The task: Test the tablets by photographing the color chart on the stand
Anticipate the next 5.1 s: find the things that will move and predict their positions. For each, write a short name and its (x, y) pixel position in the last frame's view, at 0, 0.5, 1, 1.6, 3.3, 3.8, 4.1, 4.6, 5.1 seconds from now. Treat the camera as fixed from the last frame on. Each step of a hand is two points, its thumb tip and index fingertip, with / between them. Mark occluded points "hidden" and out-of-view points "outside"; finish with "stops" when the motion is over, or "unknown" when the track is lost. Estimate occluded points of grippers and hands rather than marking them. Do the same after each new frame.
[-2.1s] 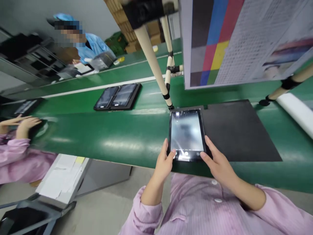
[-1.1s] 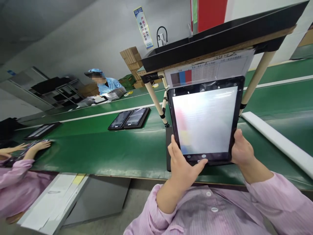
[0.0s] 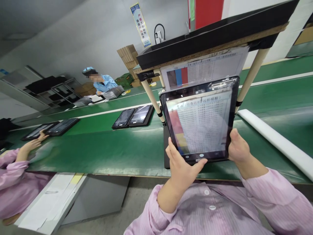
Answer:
black tablet with plastic film: (201, 121) (201, 128) (201, 128) (196, 144) (194, 133) (196, 135) (198, 137) (199, 141) (199, 141)
black tablet with plastic film: (124, 118) (124, 118) (124, 118) (124, 118) (140, 111) (131, 123) (125, 132) (113, 149) (113, 150)
black tablet with plastic film: (141, 115) (141, 115) (141, 115) (141, 115) (153, 110) (146, 122) (141, 131) (132, 148) (134, 148)
black foam tray: (166, 147) (166, 147) (166, 147) (166, 147) (166, 147) (166, 147) (166, 147) (166, 147) (192, 127)
black foam tray: (134, 117) (134, 117) (134, 117) (134, 117) (148, 112) (141, 124) (136, 132) (126, 148) (128, 149)
left hand: (205, 156)/(168, 138) (204, 161)/(170, 145) (192, 163)/(170, 143) (172, 149)/(171, 138) (143, 113)/(145, 112) unknown
right hand: (231, 126)/(211, 127) (230, 137)/(210, 136) (231, 138)/(208, 134) (219, 134)/(220, 109) (201, 126)/(203, 119) (204, 133)/(201, 133) (213, 137)/(208, 139) (219, 132)/(215, 130) (212, 163)/(212, 137)

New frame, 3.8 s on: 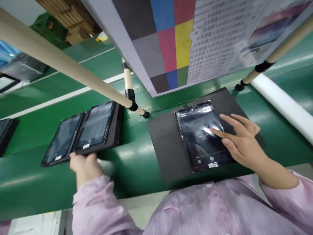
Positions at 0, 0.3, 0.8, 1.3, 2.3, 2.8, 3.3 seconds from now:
black tablet with plastic film: (204, 136) (205, 135) (205, 139) (205, 139) hidden hidden (103, 164)
black tablet with plastic film: (85, 130) (80, 148) (69, 185) (70, 189) outside outside (167, 175)
black tablet with plastic film: (115, 119) (112, 135) (106, 167) (110, 167) (70, 196) (60, 203) (234, 162)
black foam tray: (198, 137) (198, 137) (198, 137) (209, 142) (160, 149) (145, 152) (110, 161)
black foam tray: (105, 126) (101, 142) (94, 174) (98, 176) (58, 208) (33, 228) (208, 160)
right hand: (223, 137)/(211, 132) (235, 139)/(221, 138) (240, 127)/(228, 120) (237, 179)/(234, 141) unknown

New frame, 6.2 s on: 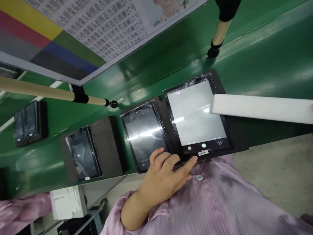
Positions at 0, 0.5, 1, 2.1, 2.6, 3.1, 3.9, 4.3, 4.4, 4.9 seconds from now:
black tablet with plastic film: (147, 135) (143, 140) (144, 142) (146, 145) (148, 136) (141, 136) (79, 192) (97, 188) (100, 192) (94, 210)
black tablet with plastic film: (197, 117) (197, 117) (197, 117) (200, 125) (201, 121) (202, 118) outside stops
black foam tray: (179, 125) (179, 125) (179, 125) (179, 138) (177, 136) (175, 134) hidden hidden hidden hidden
left hand: (188, 170)/(194, 158) (162, 174)/(164, 164) (161, 175)/(156, 164) (145, 176)/(124, 151) (143, 172)/(123, 148) (121, 168)/(121, 148) outside/(68, 200) (147, 230)/outside (155, 215)/outside outside

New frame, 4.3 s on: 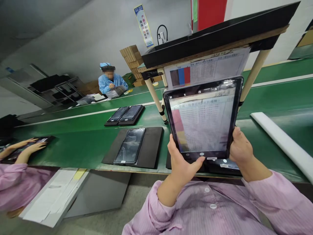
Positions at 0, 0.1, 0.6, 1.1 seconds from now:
black tablet with plastic film: (202, 121) (204, 121) (204, 122) (196, 137)
left hand: (202, 155)/(169, 134) (204, 155)/(170, 135) (207, 157)/(170, 137) (168, 141)/(171, 131)
right hand: (232, 123)/(209, 121) (233, 125)/(210, 121) (233, 127)/(213, 125) (228, 131)/(227, 103)

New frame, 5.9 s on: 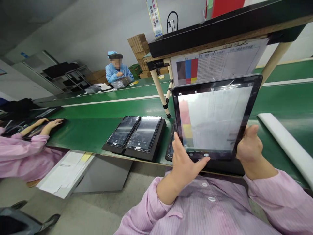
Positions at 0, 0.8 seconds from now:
right hand: (259, 124)/(224, 126) (252, 121)/(222, 124)

